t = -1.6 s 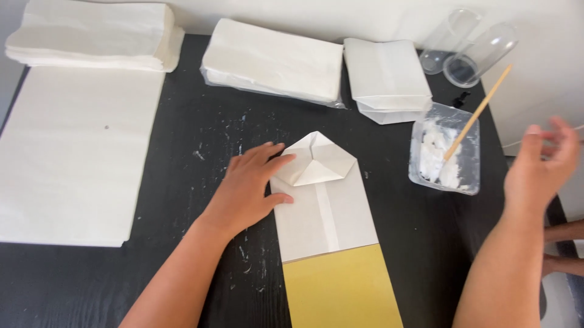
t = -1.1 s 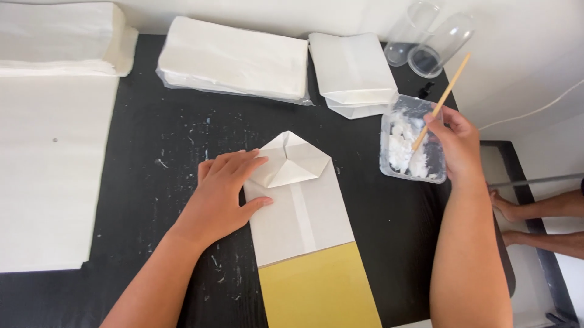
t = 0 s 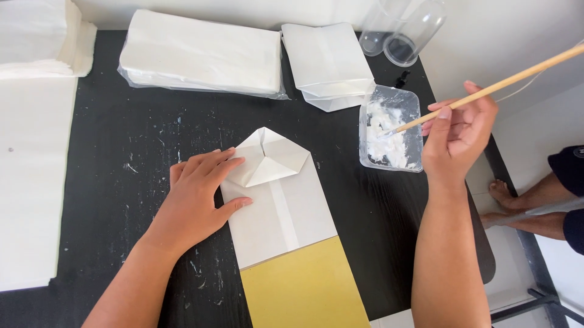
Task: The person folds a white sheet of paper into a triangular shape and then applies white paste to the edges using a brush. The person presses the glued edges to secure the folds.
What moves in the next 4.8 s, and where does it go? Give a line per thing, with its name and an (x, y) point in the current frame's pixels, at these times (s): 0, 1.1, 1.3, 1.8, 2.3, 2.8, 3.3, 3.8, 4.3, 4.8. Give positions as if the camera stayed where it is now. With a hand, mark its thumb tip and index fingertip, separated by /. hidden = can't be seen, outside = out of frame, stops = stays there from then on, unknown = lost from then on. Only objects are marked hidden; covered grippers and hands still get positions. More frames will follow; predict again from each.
long wooden glue brush: (484, 93) (483, 99) (487, 111) (477, 113) (452, 121) (381, 144) (360, 156) (345, 166) stops
left hand: (247, 201)/(242, 161) (247, 201)/(242, 165) (245, 200)/(242, 165) (243, 205)/(248, 170) (254, 212)/(256, 179) (296, 220)/(286, 167) stops
right hand: (451, 108)/(468, 88) (461, 108)/(481, 89) (489, 109)/(511, 92) (487, 110)/(503, 95) (485, 123)/(488, 119) (377, 140)/(394, 123) (328, 150)/(344, 137) (307, 164)/(321, 145) stops

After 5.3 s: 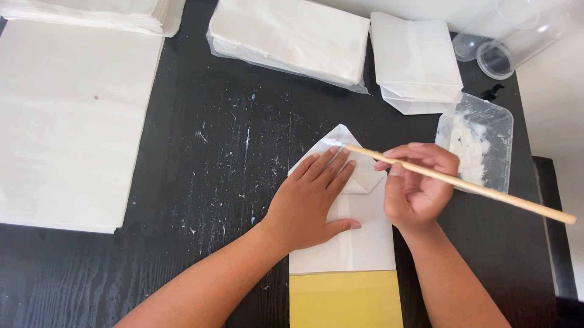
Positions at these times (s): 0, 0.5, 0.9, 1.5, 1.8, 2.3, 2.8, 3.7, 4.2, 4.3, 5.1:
long wooden glue brush: (447, 179) (463, 176) (463, 173) (451, 152) (459, 149) (450, 146) (453, 146) (470, 161) (458, 171) (460, 171) (467, 180)
right hand: (395, 165)/(418, 150) (411, 161)/(435, 146) (415, 158)/(436, 146) (405, 146)/(421, 143) (414, 142)/(428, 141) (411, 140)/(425, 141) (408, 139)/(424, 141) (424, 147)/(440, 148) (410, 156)/(431, 150) (412, 155)/(433, 150) (418, 160)/(438, 157)

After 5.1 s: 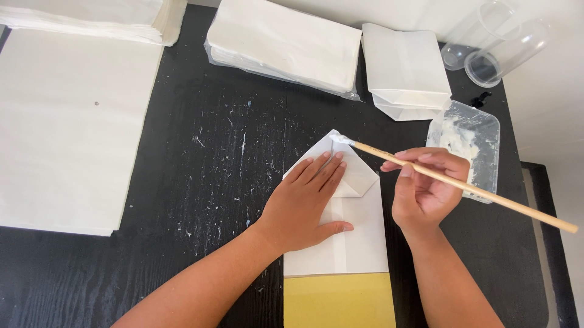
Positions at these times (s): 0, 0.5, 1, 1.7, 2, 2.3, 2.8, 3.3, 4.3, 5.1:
long wooden glue brush: (453, 182) (451, 181) (447, 184) (442, 189) (435, 194) (430, 192) (438, 200) (454, 191) (467, 183) (464, 175)
folded white paper bag with yellow card insert: (334, 218) (334, 218) (334, 218) (334, 218) (335, 218) (336, 218) (334, 218) (336, 218) (336, 219) (339, 235)
left hand: (356, 230)/(343, 167) (350, 213)/(344, 167) (349, 212)/(344, 168) (349, 212)/(345, 168) (350, 212)/(344, 168) (351, 212)/(345, 168) (350, 212)/(345, 168) (346, 211)/(344, 166) (336, 192)/(314, 126) (334, 204)/(315, 130)
right hand: (406, 163)/(425, 161) (402, 161)/(425, 160) (396, 166)/(419, 160) (391, 169)/(414, 175) (388, 172)/(411, 171) (386, 172)/(405, 170) (394, 173)/(411, 174) (416, 166)/(437, 164) (431, 163)/(453, 156) (430, 167)/(447, 157)

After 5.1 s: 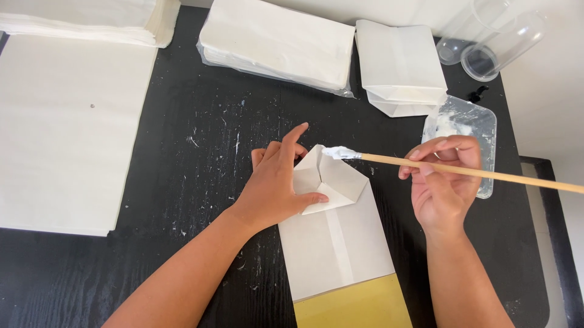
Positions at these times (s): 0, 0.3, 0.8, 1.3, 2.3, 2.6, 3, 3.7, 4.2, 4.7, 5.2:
long wooden glue brush: (456, 170) (452, 165) (444, 165) (444, 164) (442, 148) (438, 158) (437, 159) (434, 160) (436, 158) (451, 160) (455, 163)
left hand: (327, 202)/(307, 129) (327, 193)/(301, 124) (323, 185)/(299, 122) stops
right hand: (422, 163)/(438, 152) (401, 165)/(431, 149) (393, 162)/(422, 148) (403, 158)/(428, 148) (420, 142)/(440, 133) (406, 154)/(430, 138) (398, 156)/(424, 142) (402, 158)/(424, 137) (404, 156)/(427, 139) (418, 156)/(442, 140) (426, 158)/(452, 140)

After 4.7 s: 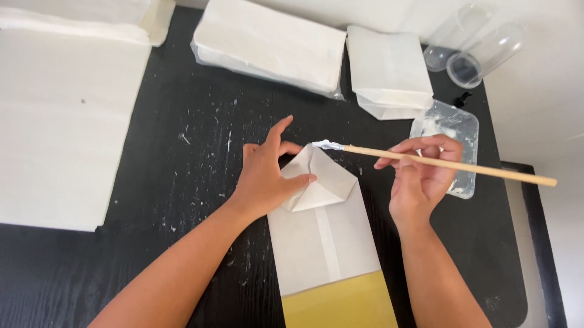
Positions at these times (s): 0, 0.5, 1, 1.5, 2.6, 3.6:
long wooden glue brush: (434, 162) (438, 164) (444, 157) (436, 144) (403, 136) (416, 137)
folded white paper bag with yellow card insert: (322, 229) (323, 234) (325, 232) (318, 230) (303, 233) (303, 233)
left hand: (312, 183)/(290, 122) (313, 183)/(291, 122) (322, 202)/(289, 125) (307, 220)/(289, 135) (306, 195)/(305, 131) (308, 196)/(304, 129)
right hand: (403, 157)/(426, 143) (411, 160)/(435, 143) (420, 153)/(443, 137) (425, 140)/(438, 127) (400, 130)/(407, 119) (403, 133)/(414, 125)

